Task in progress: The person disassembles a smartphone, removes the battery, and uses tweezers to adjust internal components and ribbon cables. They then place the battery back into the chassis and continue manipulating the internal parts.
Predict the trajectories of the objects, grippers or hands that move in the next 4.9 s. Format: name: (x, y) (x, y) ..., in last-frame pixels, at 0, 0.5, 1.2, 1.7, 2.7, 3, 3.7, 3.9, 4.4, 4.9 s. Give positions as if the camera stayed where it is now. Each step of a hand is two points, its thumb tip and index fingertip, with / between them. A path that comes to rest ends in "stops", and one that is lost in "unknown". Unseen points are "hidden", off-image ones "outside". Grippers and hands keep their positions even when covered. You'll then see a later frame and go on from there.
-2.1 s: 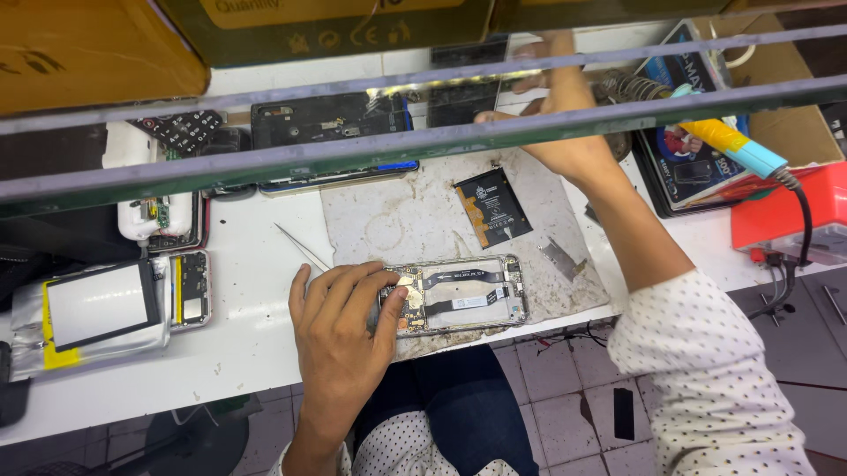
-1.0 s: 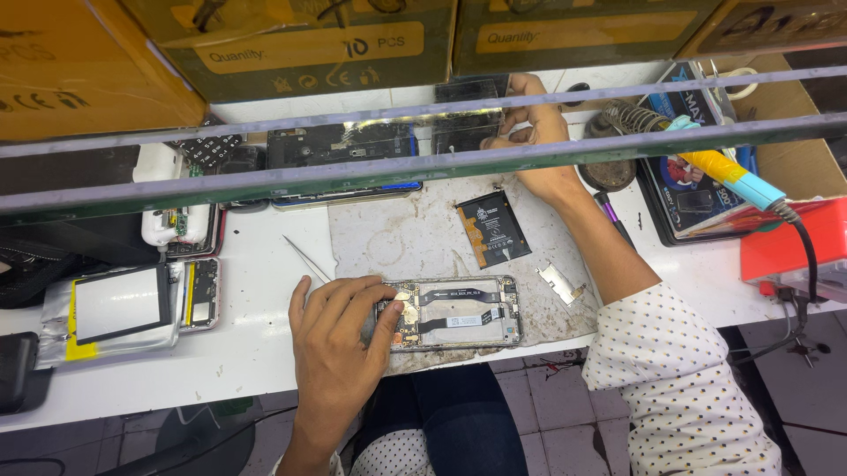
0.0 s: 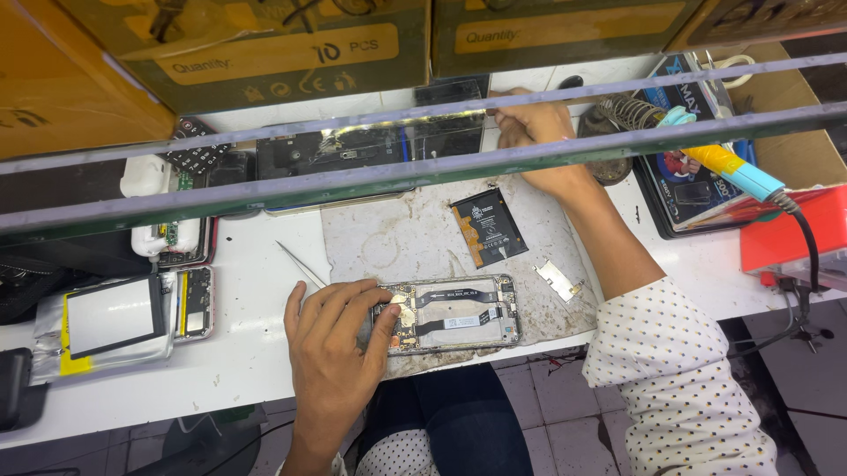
right hand: (494, 123)/(486, 117) (480, 145)/(483, 126) (478, 135)/(479, 123) (484, 139)/(478, 124) (488, 109)/(478, 93) (493, 105)/(485, 92) (453, 141)/(477, 123) (456, 134)/(476, 129) (457, 131)/(474, 130) (455, 125)/(474, 124)

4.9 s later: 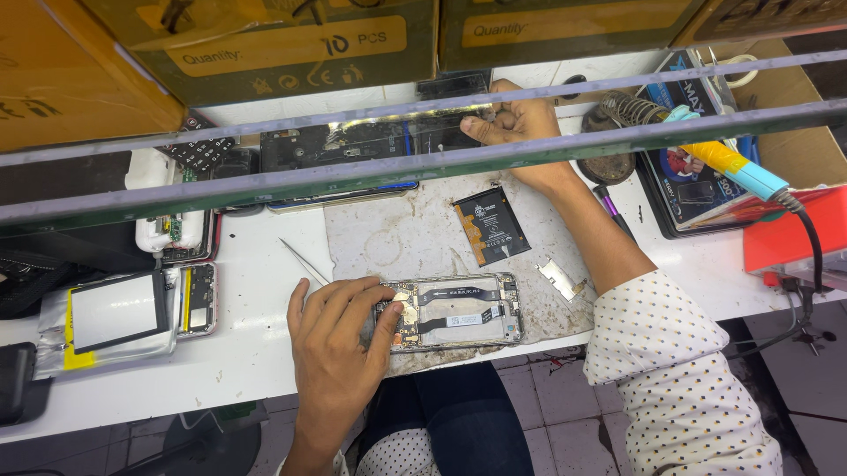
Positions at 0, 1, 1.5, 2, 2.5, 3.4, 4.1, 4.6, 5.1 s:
left hand: (395, 310)/(388, 296) (394, 312)/(387, 298) (393, 313)/(386, 298) (392, 313)/(385, 298) (393, 313)/(384, 298) (396, 306)/(384, 269) (452, 176)/(411, 111) (445, 178)/(413, 120) (402, 311)/(382, 242)
right hand: (460, 123)/(479, 122) (504, 88)/(491, 112) (506, 107)/(484, 123) (498, 107)/(480, 113) (497, 77)/(490, 96) (494, 75)/(495, 77) (503, 93)/(503, 124) (508, 93)/(491, 110) (476, 118)/(520, 76)

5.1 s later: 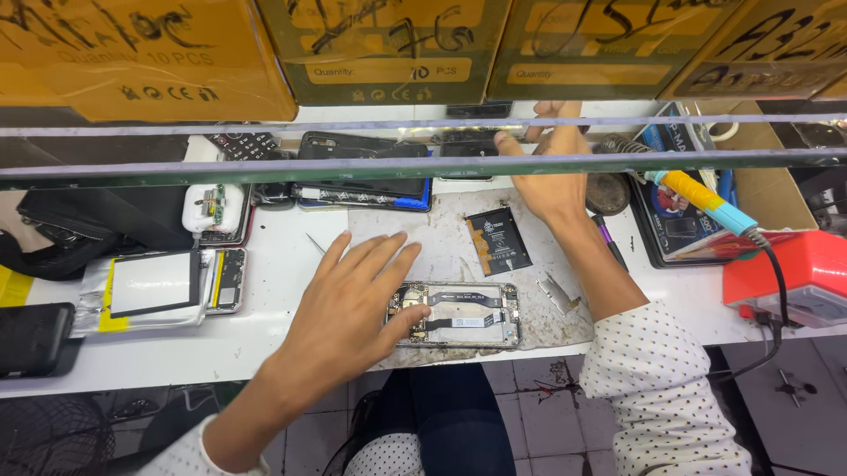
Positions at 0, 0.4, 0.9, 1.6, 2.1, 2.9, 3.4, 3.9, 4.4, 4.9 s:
left hand: (422, 307)/(409, 243) (413, 328)/(389, 268) (429, 357)/(408, 281) (431, 358)/(412, 292) (430, 360)/(413, 293) (429, 358)/(412, 293) (429, 358)/(412, 294) stops
right hand: (499, 143)/(540, 110) (439, 175)/(502, 140) (503, 195)/(525, 166) (447, 203)/(469, 139) (429, 175)/(456, 116) (462, 199)/(474, 146) stops

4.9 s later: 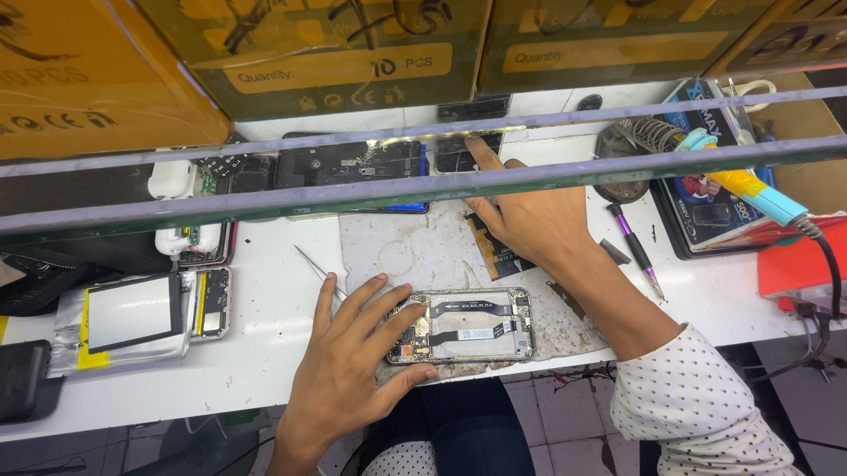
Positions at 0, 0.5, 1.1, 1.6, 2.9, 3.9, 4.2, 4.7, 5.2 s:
opened smartphone chassis: (461, 327) (461, 327) (461, 327) (461, 327) (461, 327) (461, 327) (461, 327) (456, 332) (442, 327)
right hand: (463, 194)/(472, 136) (456, 201)/(465, 152) (471, 208)/(482, 197) (469, 208)/(483, 196) (472, 205)/(492, 201) (499, 130)/(512, 111) (496, 137)/(514, 109) (457, 347)/(451, 330) (440, 346)/(427, 328)

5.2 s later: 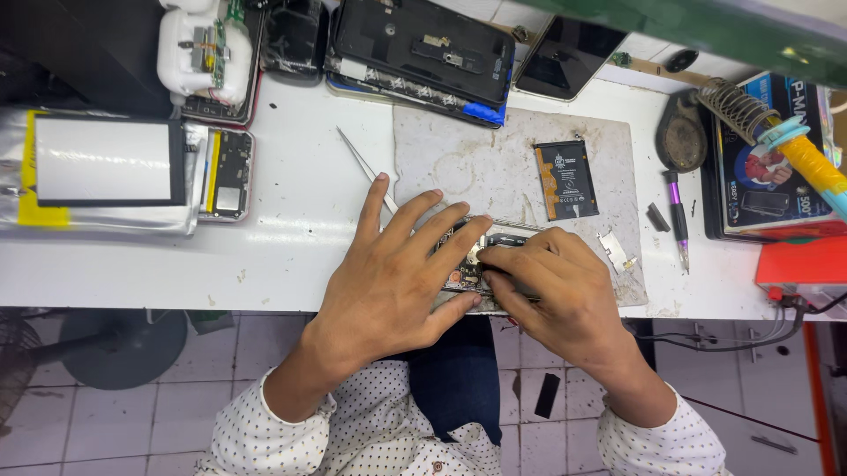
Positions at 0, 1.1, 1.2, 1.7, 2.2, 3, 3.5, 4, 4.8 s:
opened smartphone chassis: (495, 258) (480, 259) (479, 259) (482, 262) (480, 260) (500, 262) (506, 260) (511, 263) (516, 256)
left hand: (477, 306)/(482, 220) (465, 306)/(449, 230) (464, 307)/(449, 231) (465, 304)/(448, 233) (464, 304)/(449, 231) (464, 306)/(485, 222) (476, 307)/(496, 225) stops
right hand: (491, 277)/(487, 255) (475, 273)/(472, 260) (476, 274)/(472, 261) (476, 272)/(474, 257) (482, 266)/(481, 250) (504, 282)/(514, 270) (509, 284)/(527, 271) stops

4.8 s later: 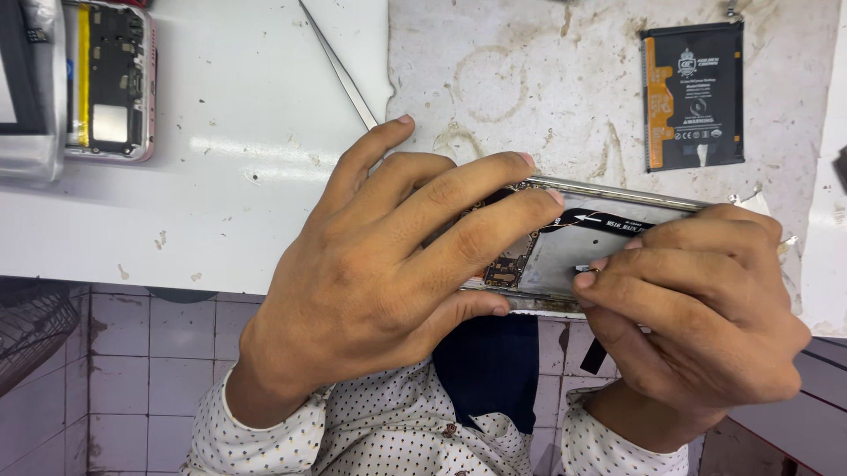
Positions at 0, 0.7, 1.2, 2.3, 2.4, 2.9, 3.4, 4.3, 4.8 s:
opened smartphone chassis: (576, 249) (567, 239) (567, 237) (569, 246) (567, 246) (561, 253) (556, 254) (563, 264) (571, 250)
left hand: (510, 316)/(547, 208) (518, 293)/(544, 205) (522, 286)/(541, 208) (513, 305)/(503, 236) (512, 309)/(502, 237) (506, 321)/(505, 235) (447, 273)/(492, 189) (439, 266)/(464, 154) (440, 248)/(470, 205)
right hand: (563, 287)/(595, 276) (572, 297)/(596, 284) (566, 298)/(590, 278) (566, 298)/(598, 317) (564, 301)/(594, 315) (557, 298)/(597, 305) (522, 280)/(559, 273) (509, 303)/(550, 285) (518, 279)/(556, 265)

